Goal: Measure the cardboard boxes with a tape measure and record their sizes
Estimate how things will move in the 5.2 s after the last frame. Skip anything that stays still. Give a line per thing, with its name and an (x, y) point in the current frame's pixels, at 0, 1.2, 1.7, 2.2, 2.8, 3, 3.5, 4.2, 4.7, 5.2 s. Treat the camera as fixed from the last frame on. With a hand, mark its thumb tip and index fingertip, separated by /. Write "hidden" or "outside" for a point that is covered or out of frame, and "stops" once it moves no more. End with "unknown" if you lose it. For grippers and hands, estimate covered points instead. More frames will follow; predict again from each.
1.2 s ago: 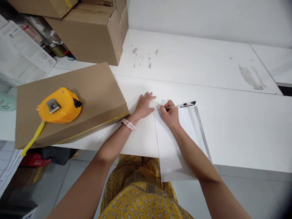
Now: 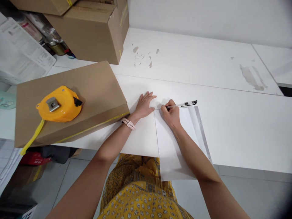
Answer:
cardboard box with yellow tape: (80, 99) (80, 99) (84, 107) (111, 92) (145, 94) (152, 95) (163, 90) (175, 85) (186, 86) (197, 129)
white sheet of paper: (178, 146) (178, 146) (179, 150) (180, 157) (198, 182) (198, 182) (210, 175) (173, 151) (171, 158) (171, 158)
black and clear pen: (181, 105) (187, 131) (183, 132) (177, 129) (163, 130) stops
left hand: (152, 109)/(157, 98) (155, 118)/(162, 104) (37, 113)/(22, 102) (79, 97)/(60, 80) (125, 90)/(109, 71) (130, 90)/(114, 71) (141, 82)/(131, 65) (157, 74)/(147, 61) (154, 68)/(147, 63) (141, 105)/(130, 86)
right hand: (162, 107)/(167, 109) (184, 127)/(185, 118) (181, 125)/(181, 116) (184, 123)/(177, 117) (170, 98)/(171, 75) (212, 112)/(217, 93) (214, 170)/(210, 165) (190, 140)/(197, 128) (232, 79)/(217, 67) (216, 133)/(211, 116)

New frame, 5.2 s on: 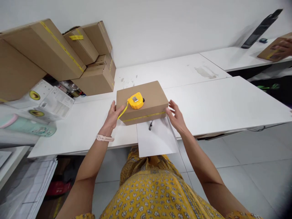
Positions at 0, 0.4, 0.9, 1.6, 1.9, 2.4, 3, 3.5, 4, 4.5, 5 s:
cardboard box with yellow tape: (144, 105) (133, 106) (133, 106) (133, 106) (133, 106) (133, 106) (133, 106) (133, 106) (133, 106) (133, 106) (129, 102)
yellow tape measure: (136, 101) (136, 100) (137, 110) (99, 106) (100, 105) (106, 104) (113, 112) (146, 121) (152, 125) (114, 136) (98, 108)
left hand: (125, 106)/(119, 100) (142, 107)/(133, 94) (132, 106)/(135, 102) (94, 99)/(99, 101) (97, 100)/(101, 103) (102, 98)/(107, 101) (109, 117)/(117, 108) (138, 117)/(146, 117) (145, 120)/(153, 119) (115, 136)/(111, 127) (92, 105)/(98, 102)
right hand: (167, 108)/(167, 102) (167, 112)/(164, 113) (147, 104)/(144, 114) (166, 82)/(169, 89) (160, 87)/(162, 94) (156, 90)/(160, 96) (157, 71)/(160, 78) (135, 81)/(140, 86) (138, 86)/(142, 90) (172, 85)/(167, 87) (146, 81)/(150, 81)

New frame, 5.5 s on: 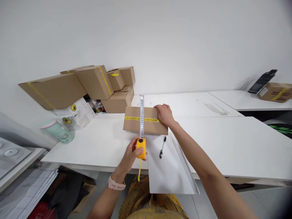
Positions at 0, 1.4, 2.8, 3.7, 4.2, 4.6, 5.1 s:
cardboard box with yellow tape: (146, 120) (145, 118) (144, 123) (144, 123) (146, 123) (172, 135) (159, 148)
yellow tape measure: (141, 148) (145, 152) (115, 140) (120, 145) stops
white sheet of paper: (170, 165) (170, 165) (170, 165) (167, 158) (182, 159) (185, 159) (191, 160)
black and clear pen: (163, 147) (163, 147) (162, 149) (193, 147) (204, 149) (208, 147) (215, 144)
left hand: (143, 147)/(143, 139) (146, 153)/(147, 143) (118, 140)/(113, 135) (124, 149)/(115, 135) (138, 130)/(135, 121) (160, 145)/(157, 131) (171, 147)/(171, 129)
right hand: (158, 109)/(153, 109) (156, 107)/(148, 105) (160, 141)/(165, 141) (184, 151)/(186, 152) (198, 156)/(201, 152) unknown

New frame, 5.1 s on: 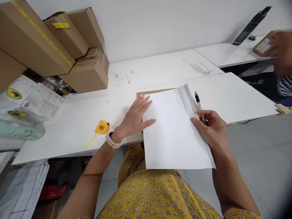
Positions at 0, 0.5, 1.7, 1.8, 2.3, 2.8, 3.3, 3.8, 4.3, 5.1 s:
white sheet of paper: (176, 129) (181, 132) (174, 131) (174, 127) (168, 120) stops
black and clear pen: (200, 108) (214, 76) (159, 81) (165, 82) (170, 82) (167, 83) (170, 81) (167, 79) (165, 81) (165, 81)
left hand: (155, 120)/(154, 101) (171, 125)/(170, 106) (164, 122)/(163, 105) (156, 108)/(155, 101) (149, 95)/(152, 96) (150, 99)/(153, 96) (146, 97)/(152, 95) (147, 95)/(150, 96) (145, 97)/(150, 95) (145, 97)/(150, 96)
right hand: (191, 118)/(197, 114) (214, 86)/(214, 82) (155, 75)/(155, 83) (158, 73)/(159, 84) (160, 73)/(159, 83) (151, 86)/(157, 90) (152, 90)/(158, 92) (152, 90)/(158, 92) (148, 89)/(157, 94) (148, 90)/(157, 94)

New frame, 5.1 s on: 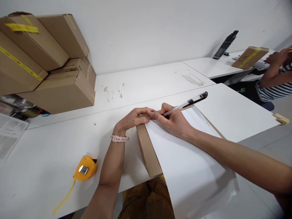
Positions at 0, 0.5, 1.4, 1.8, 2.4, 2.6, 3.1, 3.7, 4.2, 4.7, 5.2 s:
left hand: (147, 121)/(153, 119) (150, 121)/(154, 119) (150, 121)/(155, 113) stops
right hand: (152, 114)/(164, 118) (154, 113)/(165, 117) (155, 114)/(166, 117) (156, 114)/(166, 117) (157, 113)/(167, 116) stops

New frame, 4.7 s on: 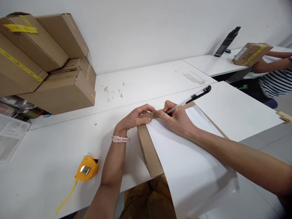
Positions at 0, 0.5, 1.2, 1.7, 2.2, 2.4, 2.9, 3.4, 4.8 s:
white sheet of paper: (192, 163) (192, 163) (192, 163) (192, 163) (192, 163) (192, 163) (192, 163) (192, 163) (246, 125)
black and clear pen: (186, 102) (186, 101) (186, 101) (186, 101) (198, 99) (202, 106) (185, 114) (177, 109) (288, 150)
left hand: (151, 120)/(156, 114) (152, 120)/(156, 114) (152, 120)/(156, 114) (152, 120)/(156, 114) (152, 120)/(156, 114) (152, 119)/(155, 111) (194, 198)/(181, 150) (179, 156)/(168, 127) (95, 170)/(82, 166)
right hand: (159, 114)/(167, 116) (160, 113)/(168, 115) (161, 113)/(168, 115) (162, 113)/(169, 115) (164, 105)/(173, 110) (175, 92)/(172, 98) (173, 98)/(169, 104) (172, 108)/(165, 102) (266, 134)/(279, 139)

